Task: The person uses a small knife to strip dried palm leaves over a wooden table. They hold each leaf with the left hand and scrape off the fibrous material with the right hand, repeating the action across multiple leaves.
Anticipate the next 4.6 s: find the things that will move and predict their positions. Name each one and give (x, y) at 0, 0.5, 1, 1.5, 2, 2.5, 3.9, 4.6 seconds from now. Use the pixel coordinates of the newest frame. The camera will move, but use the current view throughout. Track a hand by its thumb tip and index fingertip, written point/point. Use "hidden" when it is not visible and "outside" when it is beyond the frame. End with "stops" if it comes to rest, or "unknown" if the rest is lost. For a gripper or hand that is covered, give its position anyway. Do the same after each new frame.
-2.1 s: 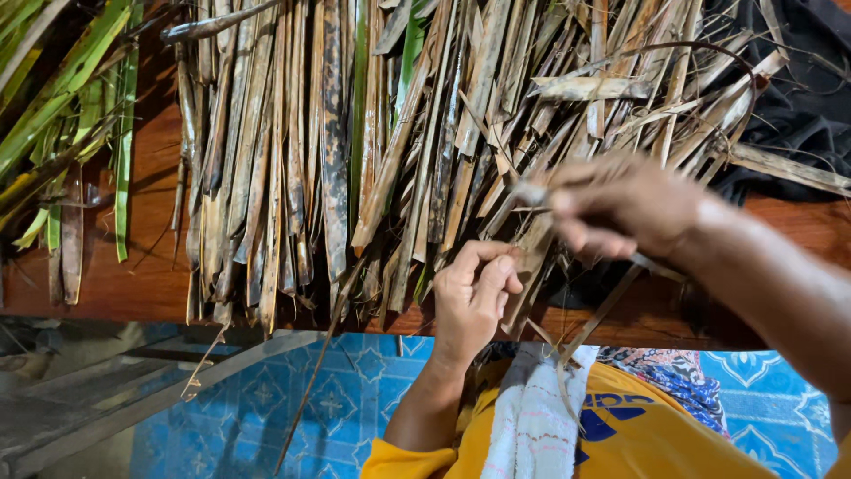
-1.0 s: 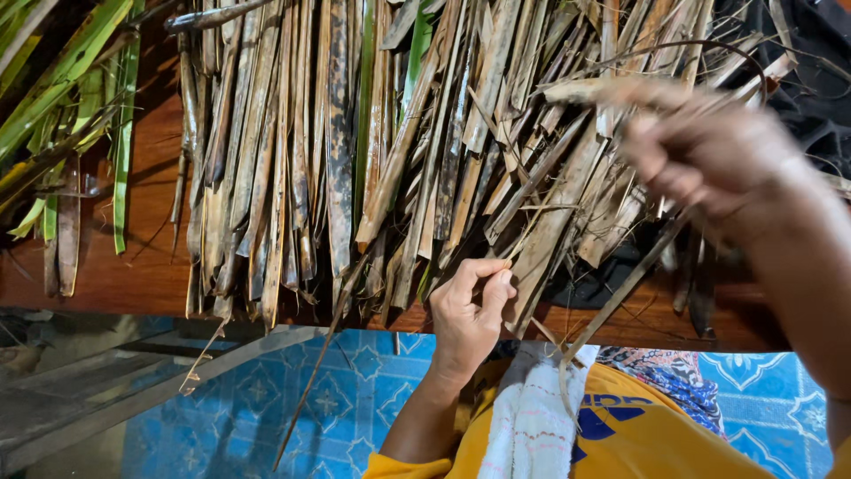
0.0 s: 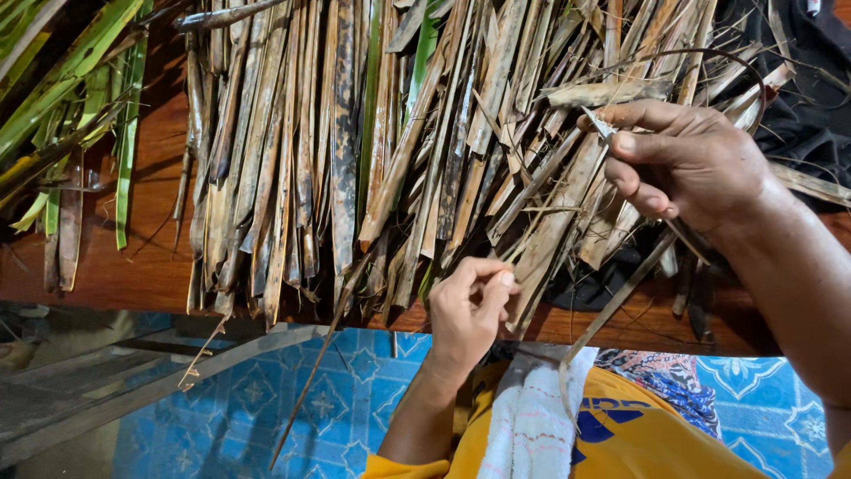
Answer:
small metal knife: (652, 197) (596, 249) (617, 251) (592, 284) (710, 191) (626, 258) (662, 210) (598, 280)
dried palm leaf with thin midrib: (515, 261) (524, 235) (525, 239) (509, 252) (504, 255) (499, 254) (511, 260) (512, 250)
left hand: (504, 274)/(509, 269) (514, 238)/(520, 238) (518, 254)/(530, 253) (499, 260)/(510, 256) (489, 267)/(497, 259) (489, 272)/(491, 260) (499, 270)/(510, 271) (502, 257)/(507, 250)
right hand: (619, 146)/(604, 123) (563, 218)/(523, 196) (572, 199)/(543, 185) (546, 244)/(506, 223) (657, 104)/(633, 107) (567, 196)/(533, 189) (622, 139)/(592, 125) (544, 239)/(508, 227)

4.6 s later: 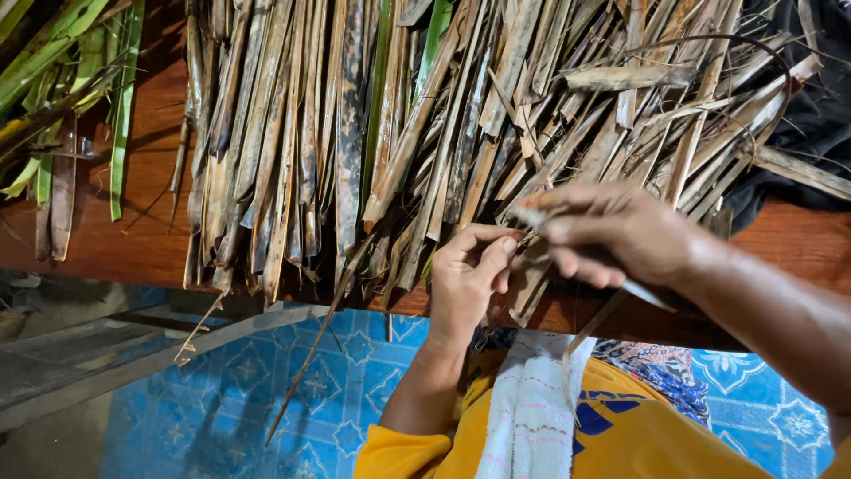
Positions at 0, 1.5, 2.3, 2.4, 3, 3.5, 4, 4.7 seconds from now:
small metal knife: (609, 271) (611, 266) (654, 239) (634, 252) (615, 260) (649, 243) (614, 264) (615, 269)
dried palm leaf with thin midrib: (521, 237) (522, 221) (538, 223) (533, 217) (533, 216) (545, 230) (527, 228) (532, 230)
left hand: (510, 244)/(515, 237) (511, 226)/(518, 227) (521, 228)/(527, 224) (517, 222)/(521, 218) (526, 221)/(528, 222) (536, 237)/(539, 240) (516, 229)/(518, 229) (519, 229)/(522, 234)
right hand: (556, 227)/(518, 213) (557, 217)/(529, 203) (610, 176)/(573, 153) (594, 198)/(556, 176) (568, 209)/(542, 189) (598, 179)/(566, 148) (563, 213)/(532, 194) (560, 227)/(522, 205)

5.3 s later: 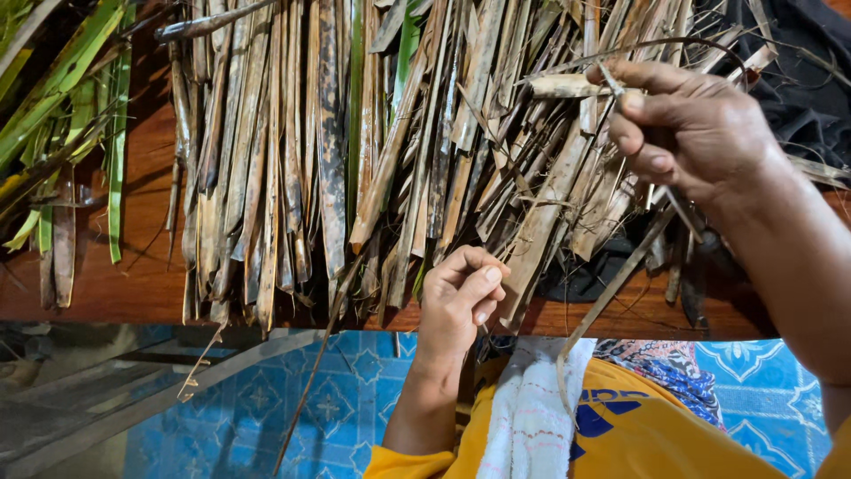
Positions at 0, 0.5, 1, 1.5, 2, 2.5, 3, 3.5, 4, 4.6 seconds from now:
small metal knife: (661, 180) (591, 280) (610, 254) (660, 192) (713, 158) (591, 266) (613, 244) (590, 284) (602, 260) (634, 220)
dried palm leaf with thin midrib: (508, 253) (499, 243) (508, 234) (515, 252) (508, 268) (495, 244) (507, 244) (500, 246) (509, 251) (512, 261)
left hand: (494, 270)/(498, 273) (485, 248)/(493, 252) (496, 253)/(505, 257) (507, 278)/(514, 280) (494, 293)/(500, 294) (484, 250)/(486, 253) (494, 250)/(501, 251) (492, 248)/(492, 250) (504, 260)/(505, 263) (504, 275)/(505, 283)
right hand: (631, 106)/(600, 77) (535, 237)/(494, 212) (554, 205)/(523, 187) (627, 115)/(598, 91) (712, 47)/(710, 41) (542, 233)/(501, 212) (557, 190)/(525, 177) (537, 244)/(494, 225) (548, 214)/(516, 197) (586, 159)/(556, 139)

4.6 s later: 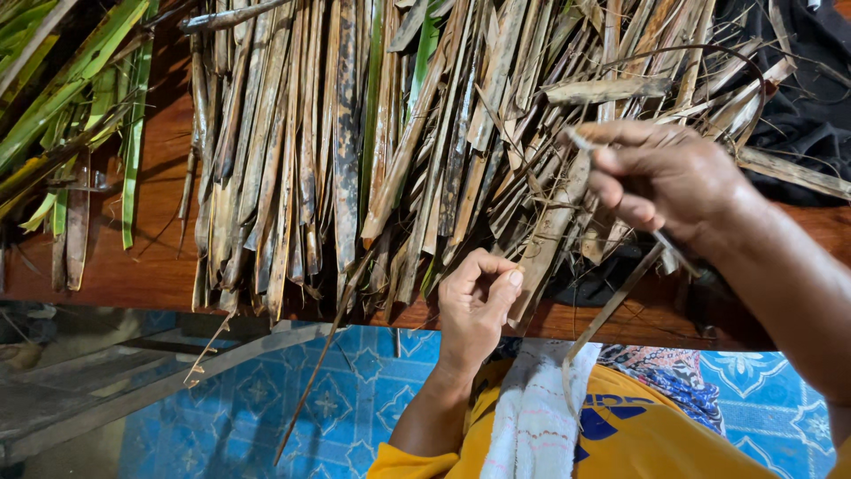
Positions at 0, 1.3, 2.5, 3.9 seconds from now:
small metal knife: (648, 224) (620, 267) (766, 154) (626, 348)
dried palm leaf with thin midrib: (524, 259) (513, 250) (461, 282) (484, 243)
left hand: (516, 274)/(516, 281) (502, 258)/(503, 260) (448, 307)/(451, 319) (449, 176)/(461, 159)
right hand: (602, 162)/(572, 141) (562, 211)/(533, 203) (754, 34)/(757, 35) (549, 349)/(531, 345)

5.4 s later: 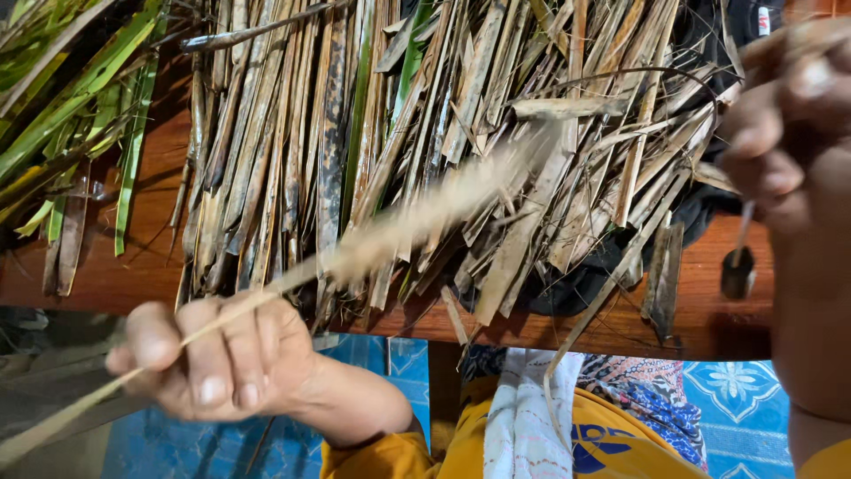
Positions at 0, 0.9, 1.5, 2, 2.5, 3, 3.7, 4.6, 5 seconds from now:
small metal knife: (749, 206) (628, 242) (631, 229) (618, 244) (588, 250) (628, 205) hidden (642, 211) (610, 224)
dried palm leaf with thin midrib: (299, 275) (511, 231) (496, 214) (494, 204) (495, 202) (504, 217) (465, 197) (475, 178) (522, 199)
left hand: (119, 352)/(172, 368) (500, 259)/(486, 243) (555, 329)/(580, 320) (483, 229)/(463, 200) (483, 207)/(484, 205) (489, 223)/(496, 224) (447, 213)/(455, 214) (461, 190)/(459, 185) (517, 206)/(513, 206)
right hand: (781, 76)/(768, 63) (585, 160)/(551, 147) (605, 134)/(604, 126) (577, 172)/(575, 166) (543, 219)/(511, 193) (591, 140)/(579, 150) (753, 19)/(744, 43) (551, 200)/(524, 169) (545, 197)/(516, 184)

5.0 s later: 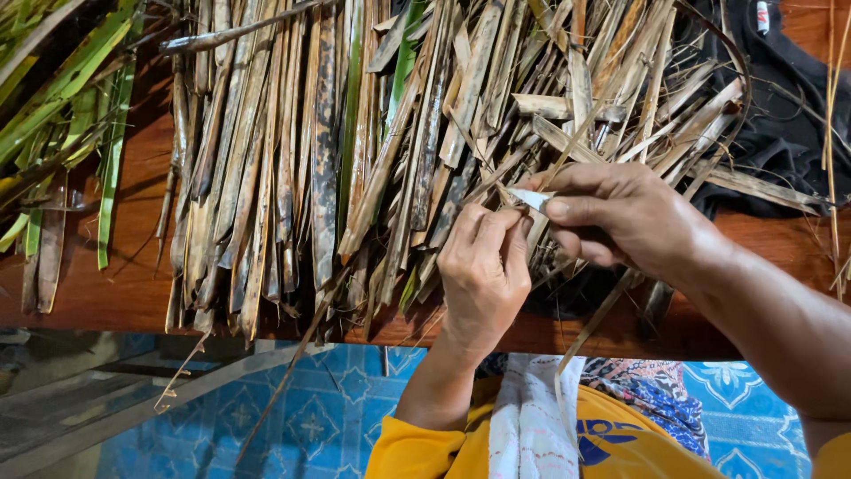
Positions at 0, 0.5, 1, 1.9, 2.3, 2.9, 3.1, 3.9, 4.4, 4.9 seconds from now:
small metal knife: (618, 233) (628, 210) (670, 152) (603, 241) (606, 228) (623, 213) (601, 249) (597, 244) (595, 226) (590, 233)
dried palm leaf with thin midrib: (528, 209) (520, 229) (495, 265) (513, 233) (515, 232) (494, 253) (485, 237) (496, 237) (507, 257) (502, 251)
left hand: (524, 217)/(520, 217) (512, 240)/(511, 244) (475, 278)/(479, 288) (500, 243)/(502, 255) (504, 247)/(508, 256) (478, 259)/(483, 268) (477, 248)/(477, 257) (488, 249)/(484, 256) (503, 269)/(507, 282) (498, 270)/(506, 279)
right hand: (551, 206)/(520, 192) (576, 165)/(559, 178) (648, 83)/(630, 82) (527, 227)/(519, 243) (535, 218)/(525, 228) (562, 176)/(538, 164) (517, 246)/(487, 228) (528, 229)/(494, 214) (538, 204)/(545, 229) (533, 213)/(520, 226)

